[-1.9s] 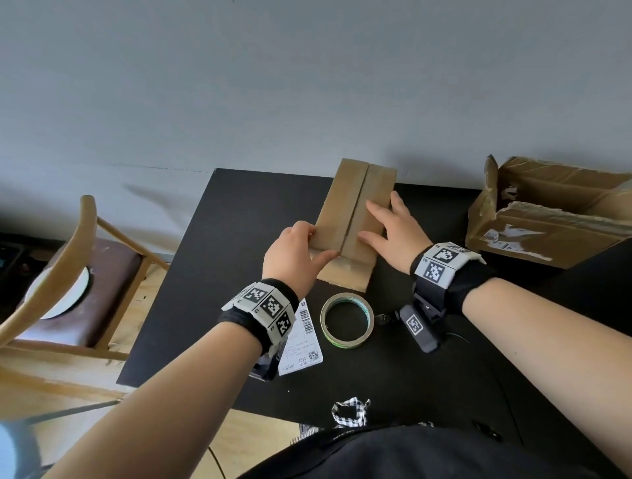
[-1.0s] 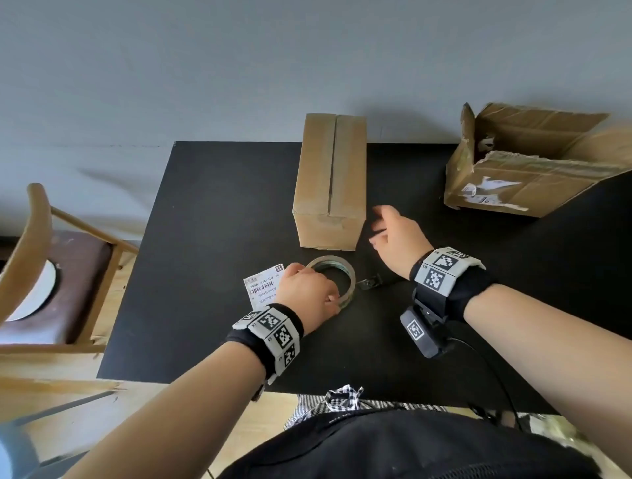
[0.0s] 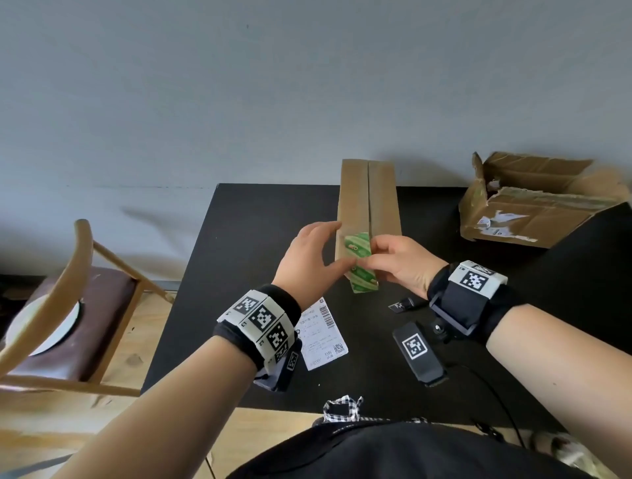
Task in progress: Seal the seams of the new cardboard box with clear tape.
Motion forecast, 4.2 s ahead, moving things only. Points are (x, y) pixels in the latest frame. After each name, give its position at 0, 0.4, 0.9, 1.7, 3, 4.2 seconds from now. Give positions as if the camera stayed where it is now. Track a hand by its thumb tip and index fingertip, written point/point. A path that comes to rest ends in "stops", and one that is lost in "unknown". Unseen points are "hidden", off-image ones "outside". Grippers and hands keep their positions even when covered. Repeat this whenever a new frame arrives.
roll of clear tape with green-printed core: (359, 263) (347, 237) (326, 224) (310, 193) (320, 188) (320, 182)
left hand: (352, 255)/(340, 221) (339, 227)/(340, 197) (318, 214)/(323, 185) (307, 193)/(306, 157) (316, 184)/(306, 155) (310, 178)/(316, 178)
right hand: (355, 260)/(351, 255) (338, 239)/(336, 232) (317, 239)/(312, 218) (317, 180)/(305, 190) (324, 178)/(316, 193) (319, 180)/(323, 190)

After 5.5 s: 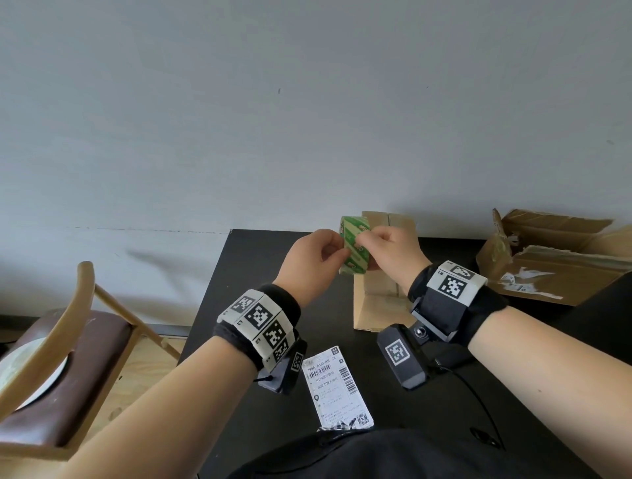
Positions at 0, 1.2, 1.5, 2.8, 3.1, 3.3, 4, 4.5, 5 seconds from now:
roll of clear tape with green-printed core: (354, 245) (350, 244) (353, 244) (364, 254) (356, 251) (353, 253) (341, 251) (341, 248) (333, 241)
left hand: (344, 248)/(346, 250) (339, 238)/(341, 242) (344, 241)/(341, 245) (356, 251)/(349, 219) (354, 244)/(341, 221) (346, 242)/(340, 219) (334, 229)/(326, 227) (347, 227)/(343, 239) (310, 212)/(339, 243)
right hand: (352, 237)/(365, 259) (352, 246)/(362, 259) (354, 242)/(370, 260) (359, 246)/(348, 247) (359, 263)/(338, 243) (365, 273)/(339, 239) (359, 264)/(340, 248) (347, 245)/(336, 246) (346, 248)/(333, 244)

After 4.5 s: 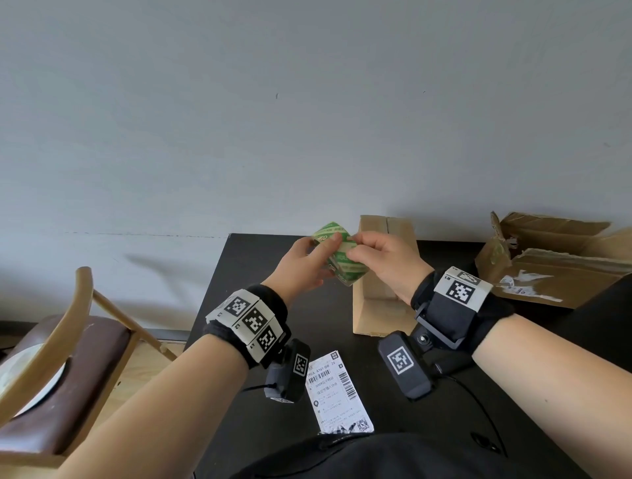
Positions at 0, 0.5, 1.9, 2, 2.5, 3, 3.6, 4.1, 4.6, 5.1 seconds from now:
roll of clear tape with green-printed core: (340, 253) (332, 246) (340, 252) (338, 251) (341, 255) (340, 255) (345, 255) (340, 244) (355, 250) (352, 253)
left hand: (346, 232)/(342, 244) (308, 217)/(337, 248) (328, 223)/(347, 251) (325, 222)/(348, 254) (328, 222)/(346, 256) (328, 221)/(346, 255) (336, 226)/(343, 251) (335, 228)/(338, 250) (340, 242)/(345, 231) (332, 242)/(329, 254)
right hand: (346, 249)/(334, 251) (344, 253)/(331, 249) (343, 256)/(330, 252) (344, 255)/(329, 250) (344, 254)/(330, 258) (348, 253)/(333, 263) (350, 252)/(341, 266) (348, 260)/(337, 256) (349, 241)/(349, 249) (347, 246)/(349, 250)

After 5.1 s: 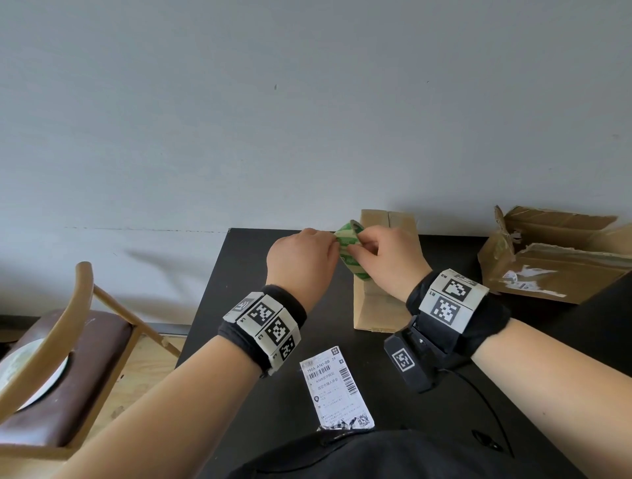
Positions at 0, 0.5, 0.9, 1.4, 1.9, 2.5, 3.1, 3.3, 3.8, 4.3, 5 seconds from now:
roll of clear tape with green-printed core: (353, 249) (355, 247) (357, 247) (356, 246) (353, 245) (341, 267) stops
left hand: (333, 238)/(329, 249) (323, 247)/(325, 255) (322, 249)/(324, 260) (333, 242)/(326, 249) (335, 240)/(332, 251) (342, 266)/(344, 237) (339, 268)/(347, 248) (342, 267)/(348, 249) (340, 270)/(346, 252) stops
right hand: (348, 242)/(350, 245) (344, 248)/(353, 254) (344, 248)/(351, 250) (344, 247)/(351, 249) (349, 241)/(356, 249) (342, 258)/(342, 259) (344, 266)/(340, 262) (339, 265)/(340, 261) (347, 269)/(340, 262) (342, 270)/(340, 264) (344, 268)/(340, 268)

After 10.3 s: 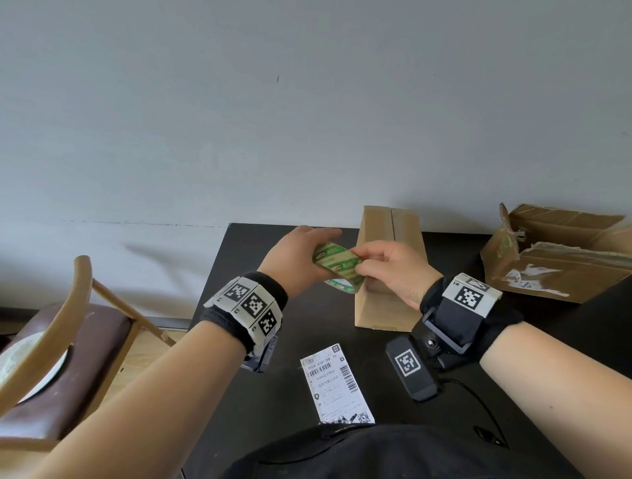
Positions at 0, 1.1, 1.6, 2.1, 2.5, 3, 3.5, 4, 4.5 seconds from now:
roll of clear tape with green-printed core: (339, 267) (358, 247) (355, 248) (354, 245) (354, 250) (354, 244) (359, 255) (359, 246) (365, 252)
left hand: (341, 272)/(340, 230) (336, 241)/(330, 249) (336, 244)/(332, 247) (345, 236)/(344, 230) (325, 256)/(324, 257) (331, 227)/(334, 235) (324, 223)/(334, 231) (339, 230)/(336, 233) (326, 219)/(321, 224)
right hand: (355, 265)/(341, 255) (346, 252)/(350, 253) (350, 247)/(351, 239) (351, 239)/(351, 229) (356, 240)/(349, 227) (355, 220)/(350, 214) (355, 229)/(350, 219) (353, 233)/(354, 220) (367, 224)/(361, 221)

